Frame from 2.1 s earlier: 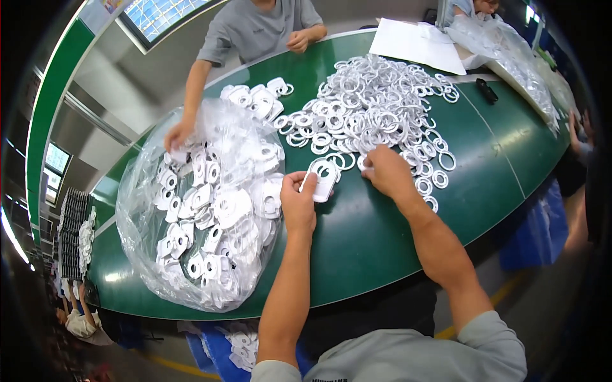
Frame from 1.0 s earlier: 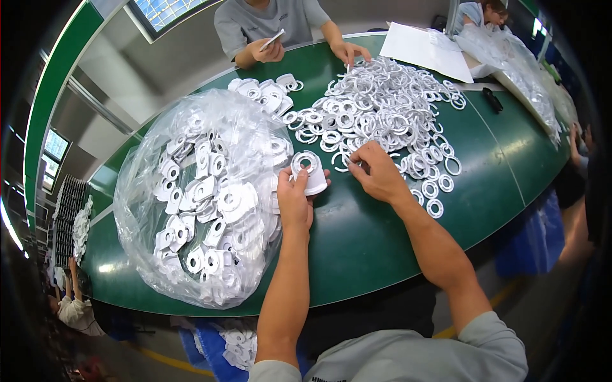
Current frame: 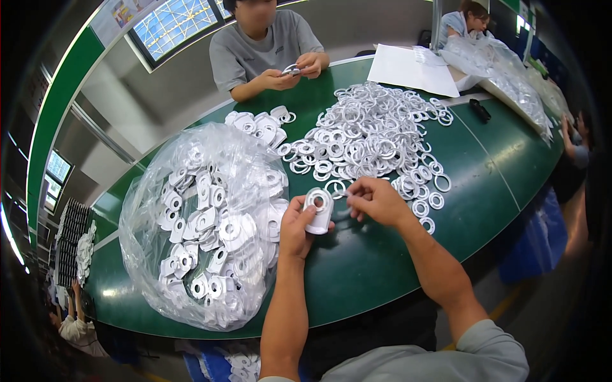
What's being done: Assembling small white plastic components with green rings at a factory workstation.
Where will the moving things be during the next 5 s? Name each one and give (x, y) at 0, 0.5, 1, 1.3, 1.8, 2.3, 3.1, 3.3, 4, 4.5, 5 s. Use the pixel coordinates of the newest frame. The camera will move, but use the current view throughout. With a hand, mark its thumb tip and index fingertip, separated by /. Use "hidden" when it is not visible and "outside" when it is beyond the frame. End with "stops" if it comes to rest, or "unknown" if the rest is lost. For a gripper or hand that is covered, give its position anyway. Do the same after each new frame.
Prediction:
white plastic plate with hole: (318, 211) (326, 211) (328, 210) (329, 212) (333, 211) (334, 213) (332, 214) (334, 220) (330, 213) (325, 220) (322, 236)
flat white plastic ring: (318, 202) (323, 201) (325, 201) (326, 202) (331, 202) (332, 204) (334, 206) (337, 213) (334, 211) (331, 217) (326, 234)
white C-shaped plastic ring: (348, 194) (348, 187) (342, 189) (333, 195) (331, 200) (332, 203) (334, 205) (337, 212) (335, 210) (331, 216) (327, 234)
left hand: (312, 206)/(314, 200) (322, 205)/(321, 197) (319, 202)/(323, 198) (315, 200)/(324, 198) (315, 200)/(329, 197) (325, 204)/(329, 200) (327, 207)/(329, 193) (326, 209)/(333, 198) (336, 220)/(329, 202) (326, 211)/(327, 209) (320, 234)/(319, 231)
right hand: (350, 201)/(348, 195) (358, 182)/(357, 178) (353, 186)/(353, 184) (349, 195)/(349, 195) (343, 200)/(347, 205) (338, 213)/(345, 205) (352, 202)/(349, 203) (349, 206)/(348, 210) (345, 213)/(344, 209) (339, 211)/(332, 199) (337, 201)/(336, 203)

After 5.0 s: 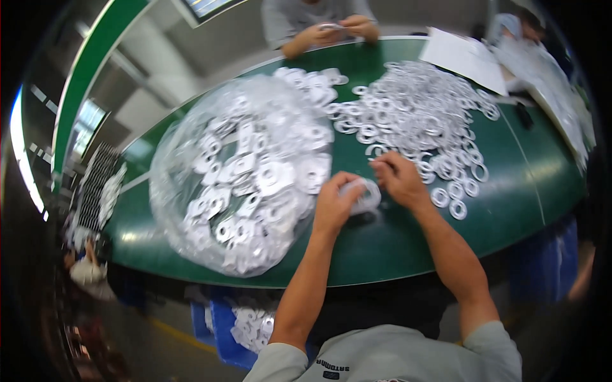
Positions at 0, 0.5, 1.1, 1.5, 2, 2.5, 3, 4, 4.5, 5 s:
white plastic plate with hole: (226, 229) (226, 229) (206, 204) (345, 173) (355, 173) (348, 170) (361, 171) (353, 169) (353, 171) (348, 167)
flat white plastic ring: hidden hidden hidden hidden (474, 187) (476, 186) (445, 191) (350, 159) (352, 161) (347, 157)
white C-shaped plastic ring: hidden hidden hidden (390, 151) (399, 148) (393, 162) (393, 162) (400, 142) (397, 135) (370, 158)
white C-shaped plastic ring: hidden (384, 152) (384, 152) (384, 152) (384, 152) (384, 152) (384, 152) (384, 142) (415, 191) (415, 191)
left hand: (361, 192)/(360, 190) (215, 231)/(213, 221) (213, 199)/(209, 190) (347, 165)/(337, 144) (359, 169)/(357, 160) (345, 161)/(348, 156) (356, 160)/(362, 154) (349, 157)/(356, 156) (349, 159)/(357, 158) (348, 159)/(348, 156)
right hand: (382, 163)/(380, 165) (404, 148)/(401, 158) (419, 139)/(415, 150) (420, 139)/(421, 142) (399, 153)/(401, 150) (463, 193)/(474, 178) (445, 186)/(448, 184) (397, 146)/(399, 144) (396, 142)/(395, 139) (374, 174)/(370, 174)

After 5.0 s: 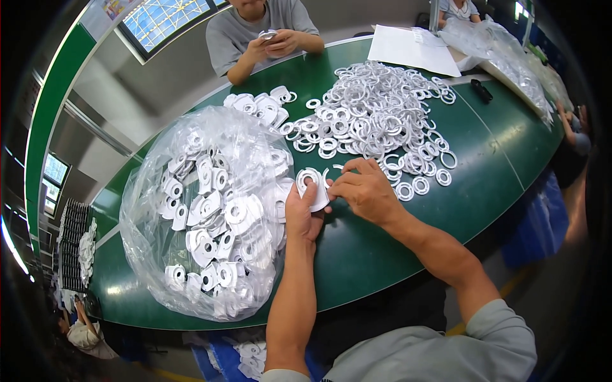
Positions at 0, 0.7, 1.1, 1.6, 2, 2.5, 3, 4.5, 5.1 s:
white plastic plate with hole: (313, 189) (317, 190) (322, 189) (335, 193) (341, 189) (358, 172) (351, 185) (276, 333) hidden
flat white plastic ring: (309, 180) (313, 181) (318, 180) (333, 184) (338, 180) (353, 174) (348, 182) (278, 330) hidden
white C-shaped plastic ring: (333, 176) (335, 182) (354, 160) (333, 181) (338, 179) (357, 169) (352, 176) (282, 327) hidden
left hand: (310, 181)/(310, 178) (324, 184)/(317, 180) (311, 179)/(320, 175) (312, 180)/(334, 175) (325, 178)/(337, 173) (349, 181)/(345, 163) (341, 179)/(338, 163) (280, 322)/(272, 307) (188, 254)/(174, 231)
right hand: (340, 191)/(336, 192) (342, 197)/(346, 194) (365, 156)/(363, 160) (345, 175)/(346, 181) (348, 176)/(352, 181) (352, 178)/(356, 163) (364, 173)/(363, 177) (365, 156)/(365, 168) (406, 121)/(404, 133)

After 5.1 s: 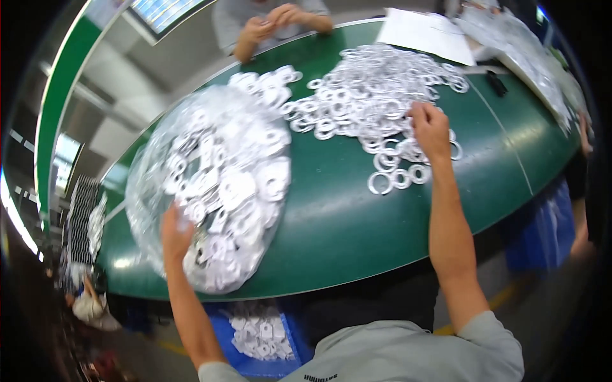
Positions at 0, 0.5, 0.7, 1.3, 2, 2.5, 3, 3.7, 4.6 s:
white plastic plate with hole: (184, 220) (325, 171) (327, 174) (331, 174) (338, 170) (326, 175) (335, 173) (331, 173) (322, 172)
flat white plastic ring: hidden hidden hidden hidden hidden (351, 147) (354, 146) (328, 164) (320, 163)
left hand: (189, 222)/(178, 200) (306, 156)/(324, 155) (314, 159)/(326, 160) (320, 159)/(332, 160) (325, 159)/(332, 157) (316, 159)/(324, 158) (320, 157)/(334, 156) (317, 158)/(332, 157) (313, 159)/(325, 159)
right hand: (414, 106)/(412, 118) (385, 174)/(386, 166) (391, 164)/(390, 153) (390, 138)/(387, 131) (381, 137)/(388, 135) (360, 135)/(359, 140) (365, 143)/(365, 143) (359, 157)/(356, 150) (380, 139)/(381, 133)

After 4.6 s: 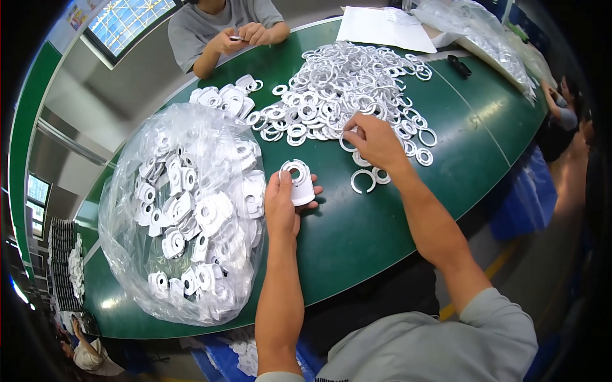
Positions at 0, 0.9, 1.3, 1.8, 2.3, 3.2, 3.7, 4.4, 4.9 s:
white plastic plate with hole: (298, 182) (272, 180) (284, 187) (309, 182) (320, 184) (315, 182) (319, 187) (316, 194) (267, 328)
flat white plastic ring: (295, 173) (271, 171) (282, 176) (305, 173) (319, 174) (314, 172) (319, 179) (319, 190) (273, 325)
white C-shaped plastic ring: (362, 181) (305, 164) (312, 182) (333, 158) (319, 173) (314, 171) (319, 177) (319, 189) (276, 324)
left hand: (286, 170)/(298, 168) (260, 172)/(270, 166) (271, 174)/(280, 171) (294, 170)/(307, 168) (297, 169)/(321, 168) (303, 172)/(305, 156) (308, 173)/(315, 167) (312, 180)/(315, 184) (256, 321)/(252, 308)
right hand: (353, 138)/(353, 132) (310, 180)/(307, 175) (316, 172)/(314, 159) (339, 148)/(338, 151) (329, 164)/(333, 168) (321, 183)/(325, 177) (329, 175)/(329, 180) (320, 173)/(325, 174) (341, 145)/(346, 163)

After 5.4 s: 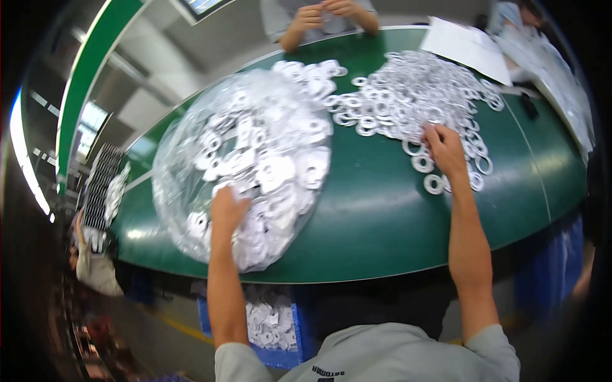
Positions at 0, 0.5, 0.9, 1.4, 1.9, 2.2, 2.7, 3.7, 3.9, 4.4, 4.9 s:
white plastic plate with hole: (229, 194) (358, 158) (364, 166) (362, 166) (367, 171) (369, 173) (359, 167) (363, 171) (361, 170) (352, 165) (359, 166)
flat white plastic ring: (423, 162) (423, 162) (421, 165) (427, 160) (399, 157) (388, 149) (385, 152) (363, 161) (363, 161) (350, 155) (357, 156)
white C-shaped plastic ring: hidden hidden hidden hidden hidden hidden hidden (391, 164) (380, 171) (371, 156) (382, 151)
left hand: (249, 200)/(236, 197) (360, 156)/(356, 146) (366, 168)/(364, 154) (364, 165)/(360, 145) (372, 176)/(367, 158) (370, 181)/(372, 159) (361, 176)/(359, 154) (358, 162)/(365, 159) (356, 162)/(364, 158) (344, 158)/(353, 153) (353, 160)/(360, 153)
right hand: (428, 126)/(427, 141) (422, 152)/(428, 152) (419, 171)/(425, 170) (419, 169)/(430, 157) (415, 160)/(419, 152) (395, 165)/(396, 158) (386, 167)/(389, 159) (393, 177)/(399, 174) (385, 187)/(388, 182) (382, 171)/(386, 159) (395, 150)/(389, 153)

